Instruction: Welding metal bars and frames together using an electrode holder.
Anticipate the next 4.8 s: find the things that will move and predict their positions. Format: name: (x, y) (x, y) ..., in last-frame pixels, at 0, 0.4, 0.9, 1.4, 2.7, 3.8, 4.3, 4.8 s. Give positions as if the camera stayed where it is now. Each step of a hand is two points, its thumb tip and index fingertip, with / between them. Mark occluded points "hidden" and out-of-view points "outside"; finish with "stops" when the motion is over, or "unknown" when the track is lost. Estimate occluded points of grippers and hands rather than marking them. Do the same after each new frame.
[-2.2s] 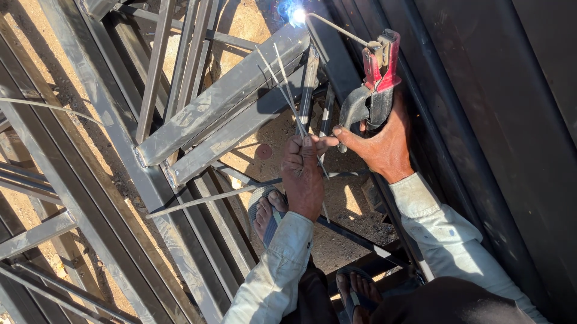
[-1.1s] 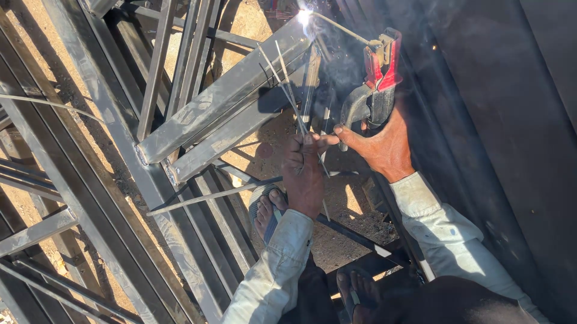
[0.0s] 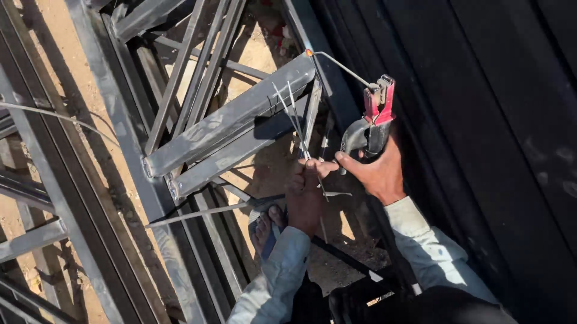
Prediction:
red and black electrode holder: (375, 123) (375, 118) (373, 116) (375, 113) stops
left hand: (310, 165)/(324, 169) (311, 159)/(322, 163) (311, 156)/(320, 159) stops
right hand: (340, 158)/(366, 126) (339, 152)/(361, 125) (338, 148)/(364, 112) (338, 147)/(363, 115) (339, 147)/(354, 130) (337, 147)/(362, 112) stops

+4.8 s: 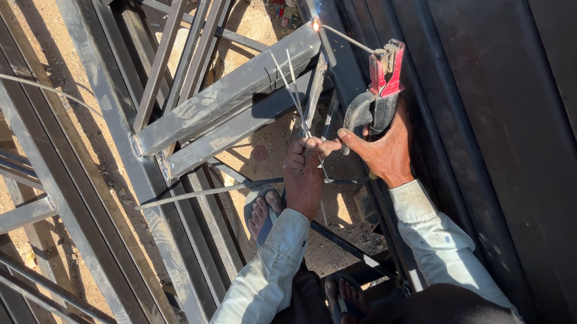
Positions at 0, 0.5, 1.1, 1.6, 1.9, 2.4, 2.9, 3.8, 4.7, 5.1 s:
red and black electrode holder: (382, 94) (382, 93) (384, 93) (383, 92) (383, 92) (381, 92) (382, 92) (387, 90) (384, 90) (395, 110)
bunch of spare welding rods: (303, 121) (303, 119) (302, 119) (302, 119) (303, 119) (303, 119) (303, 120) (302, 117) (302, 118) (280, 122)
left hand: (312, 140)/(323, 146) (312, 141)/(323, 147) (313, 139)/(325, 145) (312, 139)/(324, 145) (312, 139)/(324, 146) (313, 141)/(325, 146) (312, 140)/(325, 147) (312, 138)/(323, 145) (312, 139)/(323, 145) (294, 141)/(308, 145)
right hand: (339, 133)/(368, 96) (340, 132)/(371, 93) (340, 132)/(369, 94) (339, 132)/(370, 92) (340, 132)/(367, 95) (339, 132)/(370, 92) (339, 131)/(370, 91) (343, 126)/(371, 92) (341, 127)/(367, 99) (348, 149)/(370, 125)

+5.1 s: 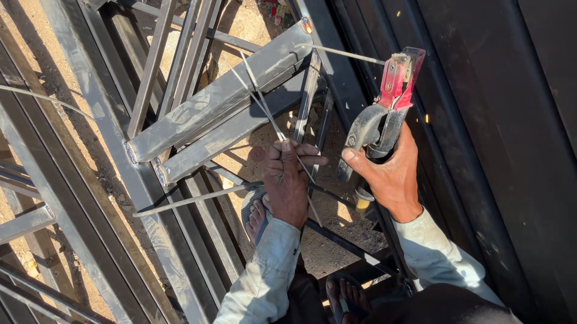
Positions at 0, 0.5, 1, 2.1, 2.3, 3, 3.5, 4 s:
red and black electrode holder: (390, 108) (406, 175) (387, 105) (369, 98) stops
bunch of spare welding rods: (274, 124) (212, 149) (290, 119) stops
left hand: (289, 143)/(303, 147) (231, 169)/(245, 169) (301, 147)/(314, 150) (300, 139)/(310, 143) stops
right hand: (344, 150)/(365, 124) (370, 219)/(384, 179) (339, 141)/(364, 114) (328, 134)/(357, 101) stops

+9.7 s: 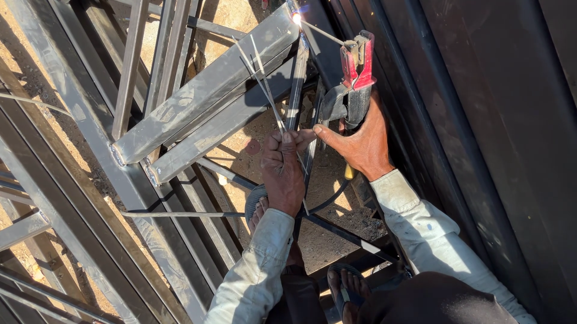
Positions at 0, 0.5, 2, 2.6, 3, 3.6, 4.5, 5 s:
red and black electrode holder: (356, 86) (356, 86) (354, 88) (354, 89) (353, 88) (353, 88) (351, 90) (374, 111)
bunch of spare welding rods: (277, 112) (278, 113) (277, 114) (277, 115) (277, 115) (277, 115) (277, 116) (119, 141)
left hand: (288, 136)/(297, 137) (288, 137)/(297, 137) (289, 137)/(298, 139) (289, 138)/(299, 139) (288, 137)/(298, 140) (289, 136)/(298, 139) (288, 138)/(297, 141) (152, 172)/(164, 169)
right hand: (316, 129)/(345, 85) (317, 128)/(344, 92) (316, 131)/(343, 92) (316, 131)/(345, 90) (315, 132)/(342, 93) (316, 131)/(342, 95) (315, 131)/(341, 97) (321, 152)/(358, 110)

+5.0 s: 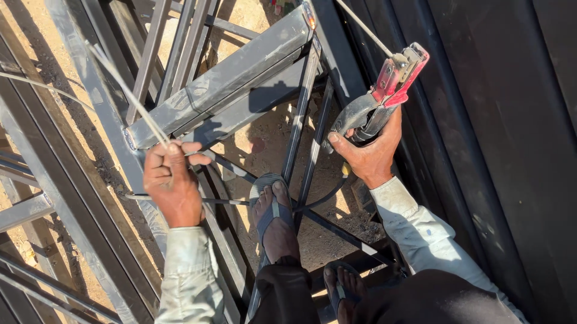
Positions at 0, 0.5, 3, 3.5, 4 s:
red and black electrode holder: (383, 99) (364, 185) hidden hidden hidden
bunch of spare welding rods: (144, 113) outside (122, 237) stops
left hand: (172, 145)/(183, 144) outside (132, 244)/(130, 248) stops
right hand: (332, 135)/(367, 100) (309, 254)/(349, 163) unknown

